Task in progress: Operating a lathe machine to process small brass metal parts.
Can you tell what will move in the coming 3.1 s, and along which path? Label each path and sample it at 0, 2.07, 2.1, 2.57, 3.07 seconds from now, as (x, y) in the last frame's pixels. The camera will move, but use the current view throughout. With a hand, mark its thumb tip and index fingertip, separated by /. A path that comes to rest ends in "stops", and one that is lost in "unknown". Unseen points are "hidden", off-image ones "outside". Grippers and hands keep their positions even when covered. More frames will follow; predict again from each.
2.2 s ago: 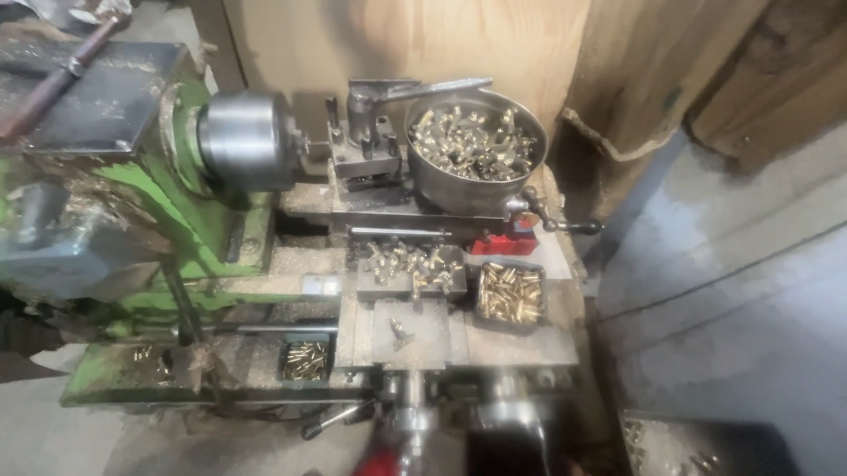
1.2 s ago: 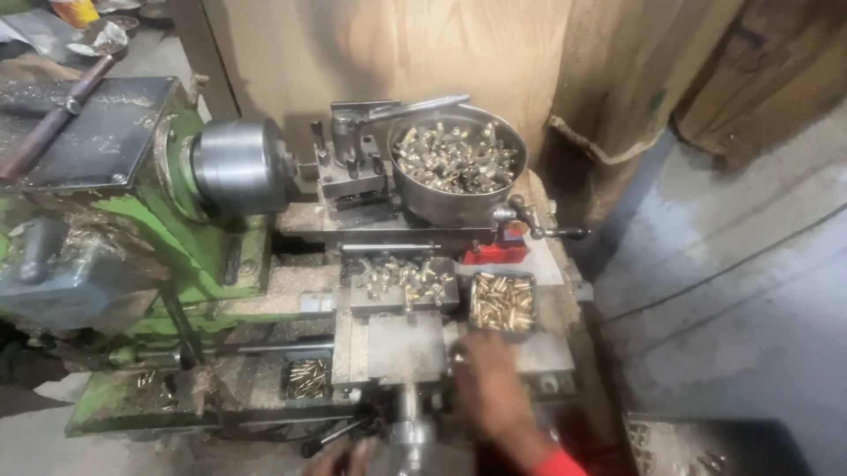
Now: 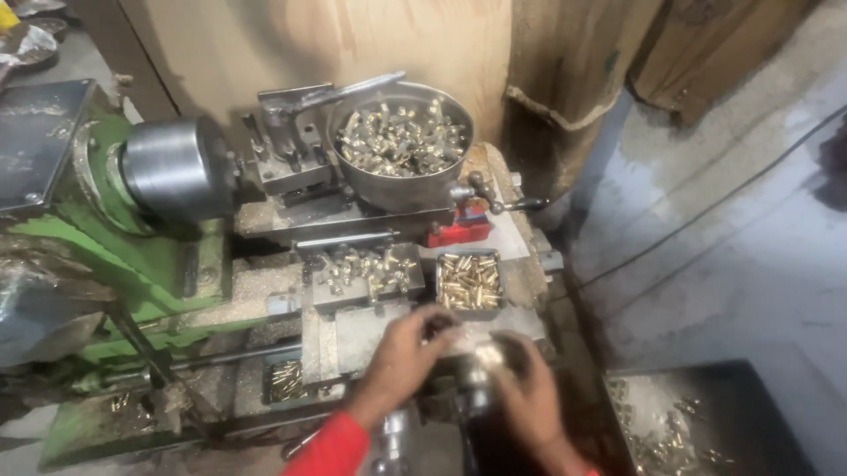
small brass fitting: hidden hidden hidden (458, 131) (385, 319)
right hand: (490, 366)/(495, 339) (415, 136)/(419, 141) (417, 136)/(421, 141) (469, 125)/(460, 119) (382, 336)/(379, 325)

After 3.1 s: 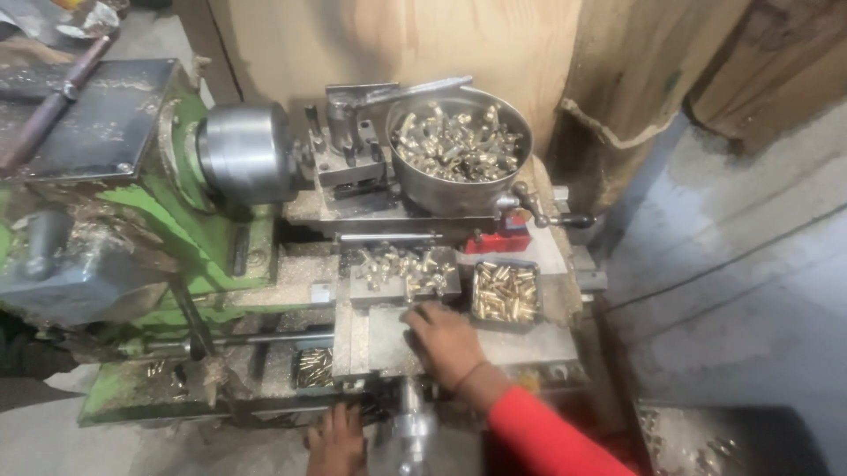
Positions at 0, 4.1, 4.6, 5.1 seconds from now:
T-handle chuck key: (68, 91) (68, 91) (58, 97) (176, 75)
steel lathe chuck: (249, 153) (234, 139) (201, 133) (212, 149)
left hand: (364, 444)/(352, 406) (282, 127)/(229, 98) (249, 177)/(219, 141) (291, 200)/(268, 150)

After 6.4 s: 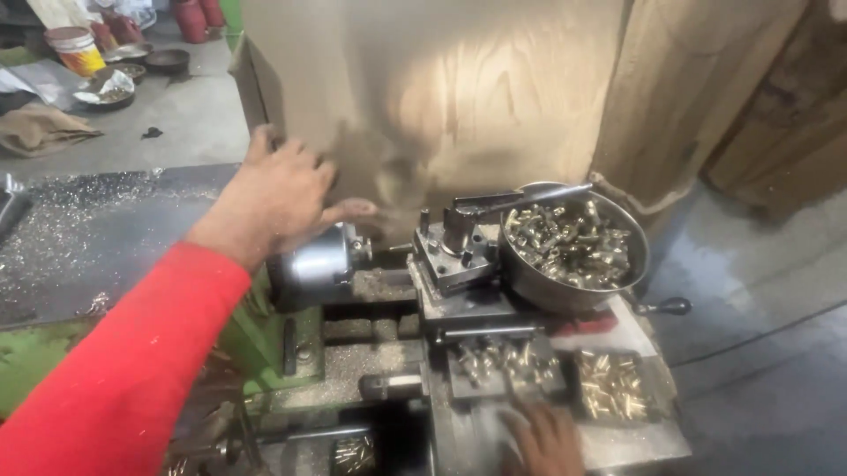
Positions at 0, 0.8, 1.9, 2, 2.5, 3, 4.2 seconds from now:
T-handle chuck key: (311, 205) (286, 202) (290, 192) (305, 182) (303, 184) (307, 184) (321, 192)
small brass fitting: hidden (515, 421) (413, 342) (392, 309) (368, 245) (365, 240) (369, 256)
left hand: (365, 195)/(327, 188) (373, 247)/(371, 208) (314, 190)/(299, 147) (318, 188)/(294, 154) (308, 193)/(293, 157) (282, 194)/(277, 183) (304, 222)/(289, 205)
right hand: (504, 447)/(503, 410) (515, 429)/(514, 397) (431, 348)/(429, 332) (410, 318)/(408, 305) (377, 246)/(375, 242) (379, 247)/(377, 244) (329, 227)/(363, 212)

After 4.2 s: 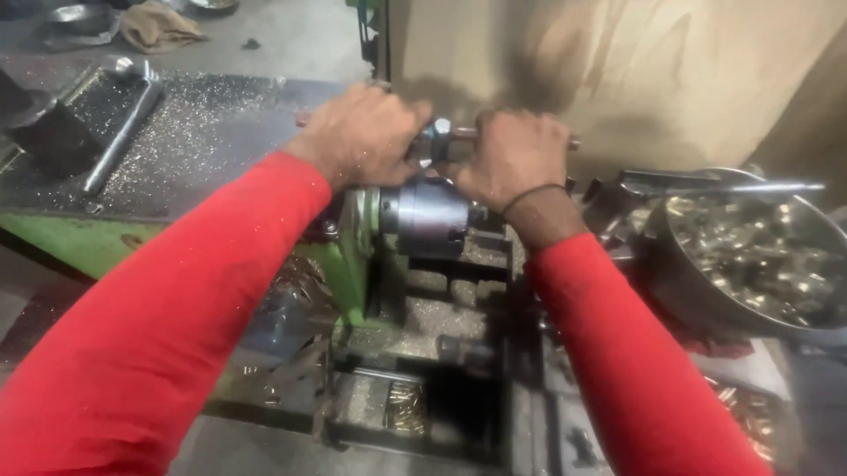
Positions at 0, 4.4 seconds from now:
T-handle chuck key: (439, 130) (236, 94)
left hand: (416, 161)/(402, 138) outside
right hand: (442, 171)/(482, 161) outside

